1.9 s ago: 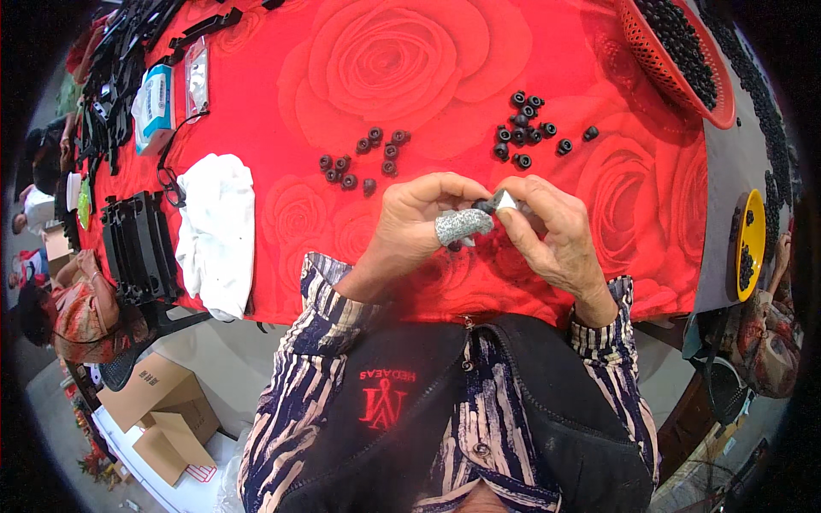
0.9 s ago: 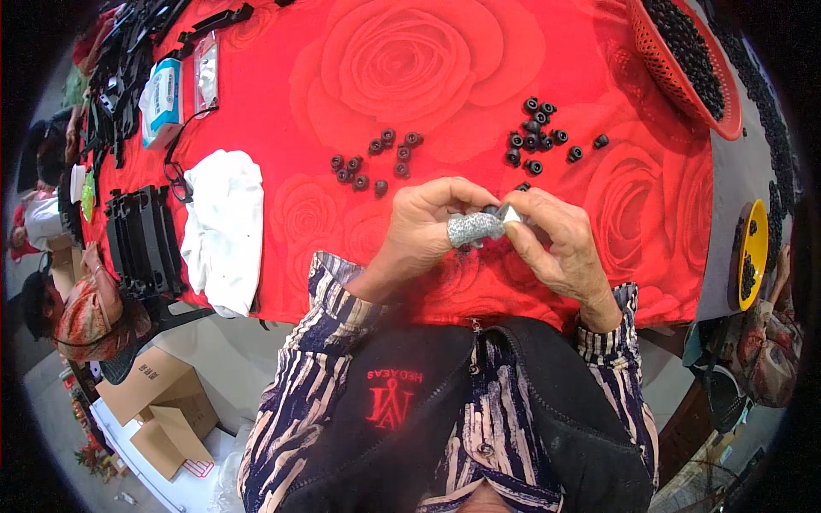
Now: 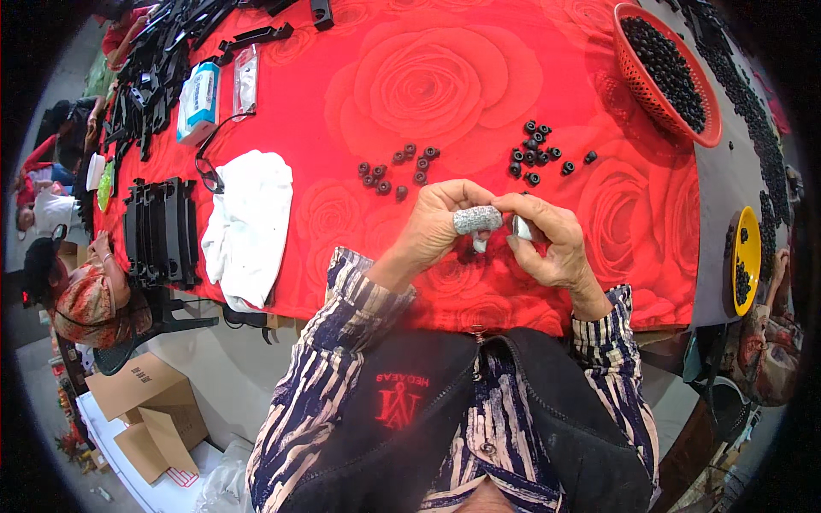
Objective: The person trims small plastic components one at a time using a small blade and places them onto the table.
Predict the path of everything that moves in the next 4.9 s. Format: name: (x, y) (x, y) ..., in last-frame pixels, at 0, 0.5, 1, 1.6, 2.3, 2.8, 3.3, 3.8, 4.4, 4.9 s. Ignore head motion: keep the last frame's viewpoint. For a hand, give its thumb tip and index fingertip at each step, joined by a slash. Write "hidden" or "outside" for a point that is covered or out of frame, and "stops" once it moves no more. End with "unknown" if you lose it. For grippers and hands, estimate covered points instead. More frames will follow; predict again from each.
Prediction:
small metal blade: (521, 228) (508, 228) (535, 195) (536, 209) (531, 223) (531, 229) (535, 235) (530, 240) (549, 235) (524, 210)
small black plastic cap: (495, 206) (497, 209) (406, 150) (402, 152) (396, 156) stops
small black plastic cap: (521, 197) (521, 197) (521, 197) (517, 202) (507, 219) (508, 222) (509, 236) (504, 213) (506, 216) (500, 217)
left hand: (489, 209)/(492, 204) (488, 207)/(484, 196) (420, 148)/(412, 139) (462, 172)/(460, 159) (492, 214)/(507, 216) (492, 208)/(505, 214) (498, 231)/(513, 238) (493, 215)/(502, 205) (498, 225)/(504, 208) (496, 230)/(503, 206)
right hand: (518, 237)/(500, 199) (510, 228)/(496, 194) (533, 201)/(532, 181) (515, 213)/(516, 196) (502, 235)/(502, 209) (501, 239)/(503, 210) (507, 250)/(505, 225) (516, 236)/(508, 202) (518, 231)/(517, 206) (527, 222)/(522, 202)

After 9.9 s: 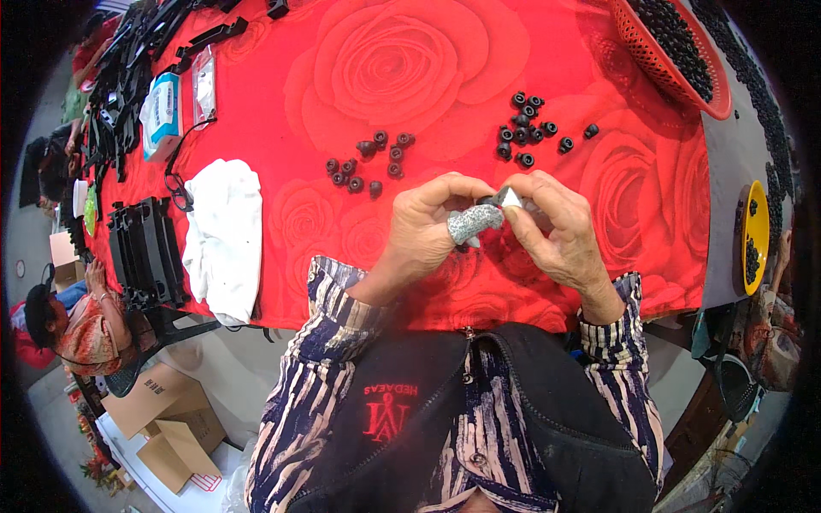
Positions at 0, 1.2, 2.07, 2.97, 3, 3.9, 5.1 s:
small metal blade: (509, 198) (508, 204) (511, 226) (521, 232) (524, 231) (512, 202) (510, 203)
right hand: (509, 209)/(509, 191) (507, 214)/(508, 194) (513, 230)/(499, 189) (523, 237)/(501, 201) (524, 235)/(504, 199) (514, 214)/(511, 192) (510, 215)/(509, 193)

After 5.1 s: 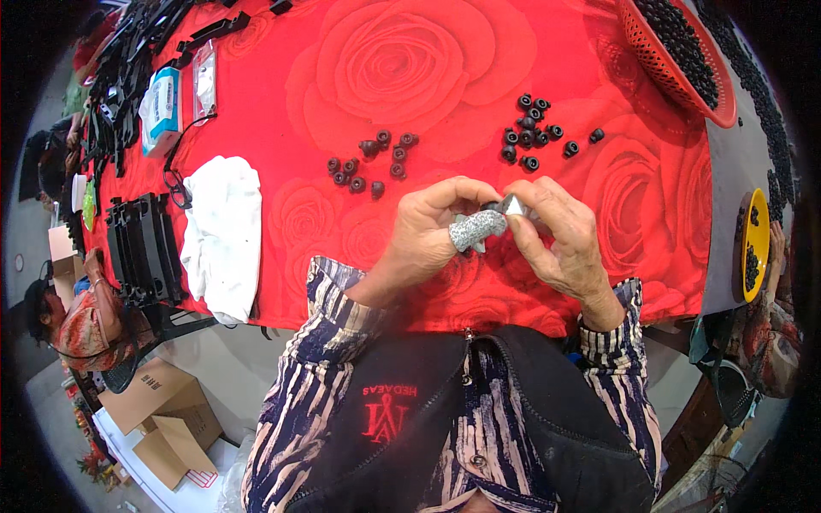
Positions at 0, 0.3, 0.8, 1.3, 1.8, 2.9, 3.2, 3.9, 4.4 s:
small metal blade: (513, 206) (513, 206) (512, 205) (513, 206) (513, 205) (512, 218) (520, 227) (516, 229) (510, 226)
small black plastic cap: (493, 208) (493, 209) (493, 206) (493, 208) (494, 209) (490, 215) (493, 210) (492, 204) (489, 190)
left hand: (491, 222)/(497, 198) (492, 221)/(498, 198) (492, 219)/(497, 196) (492, 220)/(498, 199) (492, 219)/(498, 198) (493, 226)/(494, 203) (494, 219)/(497, 202) (480, 205)/(497, 199) (468, 186)/(485, 182)

